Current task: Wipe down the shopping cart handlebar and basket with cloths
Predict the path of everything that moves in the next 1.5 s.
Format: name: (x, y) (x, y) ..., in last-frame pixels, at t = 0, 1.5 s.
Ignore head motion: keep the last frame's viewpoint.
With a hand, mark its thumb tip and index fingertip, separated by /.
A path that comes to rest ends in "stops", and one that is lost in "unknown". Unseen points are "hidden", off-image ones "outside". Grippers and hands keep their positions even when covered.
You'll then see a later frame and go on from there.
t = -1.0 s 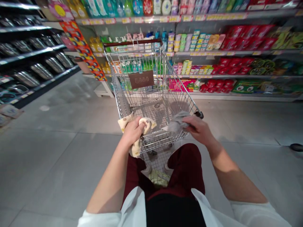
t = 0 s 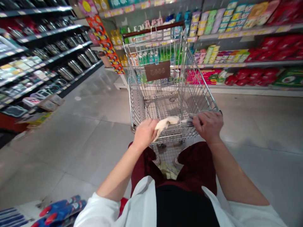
grey cloth: (189, 119) (202, 134)
right hand: (194, 117)/(197, 121) (192, 138)/(191, 135)

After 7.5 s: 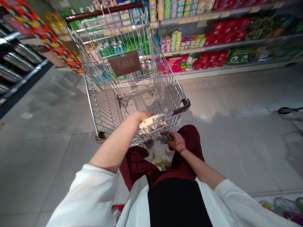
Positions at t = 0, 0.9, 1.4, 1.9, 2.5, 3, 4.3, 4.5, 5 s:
metal shopping cart: (134, 90) (134, 90) (134, 90) (134, 90) (131, 86) (128, 84) (125, 85) (125, 84) (125, 83)
cream spotted cloth: (151, 124) (152, 125) (149, 123) (144, 122) (153, 118) (140, 127) (83, 125) (113, 129) (131, 127)
grey cloth: (164, 137) (159, 138) (168, 119) (171, 107) (168, 117) (163, 122) (158, 122) stops
left hand: (152, 126)/(153, 126) (152, 127)/(152, 127) (158, 122)/(161, 120) (141, 120)/(141, 122) (152, 126)/(149, 122) (138, 131)/(135, 131) (101, 138)/(95, 132) (133, 135)/(127, 130) (127, 135)/(127, 133)
right hand: (170, 140)/(168, 135) (164, 136)/(159, 134) (176, 127)/(172, 122) (173, 119)/(172, 111) (168, 118)/(164, 113) (166, 121)/(163, 115) (161, 121)/(157, 114) stops

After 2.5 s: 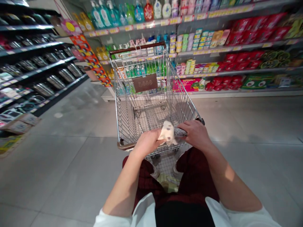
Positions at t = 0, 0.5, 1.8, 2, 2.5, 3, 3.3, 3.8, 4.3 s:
metal shopping cart: (151, 103) (149, 101) (146, 102) (147, 101) (147, 100) stops
cream spotted cloth: (167, 132) (154, 139) (112, 130) (131, 137) (146, 138) (144, 138) (145, 137) (144, 136) (144, 133)
grey cloth: (180, 133) (176, 137) (171, 137) (170, 136) (171, 138) (154, 139) (184, 127) (156, 136) (175, 123)
left hand: (165, 140)/(163, 136) (152, 143)/(148, 142) (123, 144)/(119, 137) (148, 145)/(142, 140) (142, 145)/(141, 143) (145, 143)/(142, 142) (145, 142)/(142, 141) (147, 140)/(142, 139) (152, 137)/(144, 137)
right hand: (180, 134)/(178, 129) (178, 137)/(176, 131) (174, 136)/(171, 129) (173, 136)/(170, 129) (173, 137)/(170, 130) (156, 140)/(153, 136) (189, 129)/(184, 122) (156, 140)/(155, 132) (177, 123)/(180, 121)

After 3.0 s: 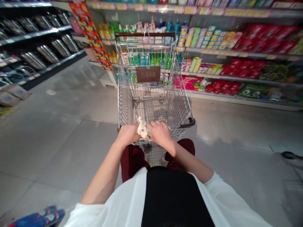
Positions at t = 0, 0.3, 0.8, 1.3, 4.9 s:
grey cloth: (151, 131) (179, 125) (153, 129) (171, 119) (169, 120)
left hand: (143, 133)/(140, 132) (143, 133)/(140, 132) (145, 131)/(140, 129) (150, 129)/(142, 128) unknown
right hand: (153, 132)/(150, 128) (183, 126)/(179, 120) (153, 132)/(153, 125) (173, 120)/(177, 119) (172, 119)/(173, 116)

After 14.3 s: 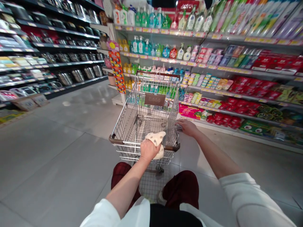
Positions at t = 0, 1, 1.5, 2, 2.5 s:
metal shopping cart: (150, 120) (148, 121) (156, 122) (166, 130) (171, 133)
cream spotted cloth: (156, 142) (147, 142) (134, 138) (128, 131) (147, 130)
grey cloth: hidden (171, 128) (165, 135) (193, 123) (189, 132)
left hand: (160, 143)/(155, 141) (148, 140)/(143, 140) (134, 132)/(131, 134) (142, 130)/(139, 131) (147, 131)/(140, 134)

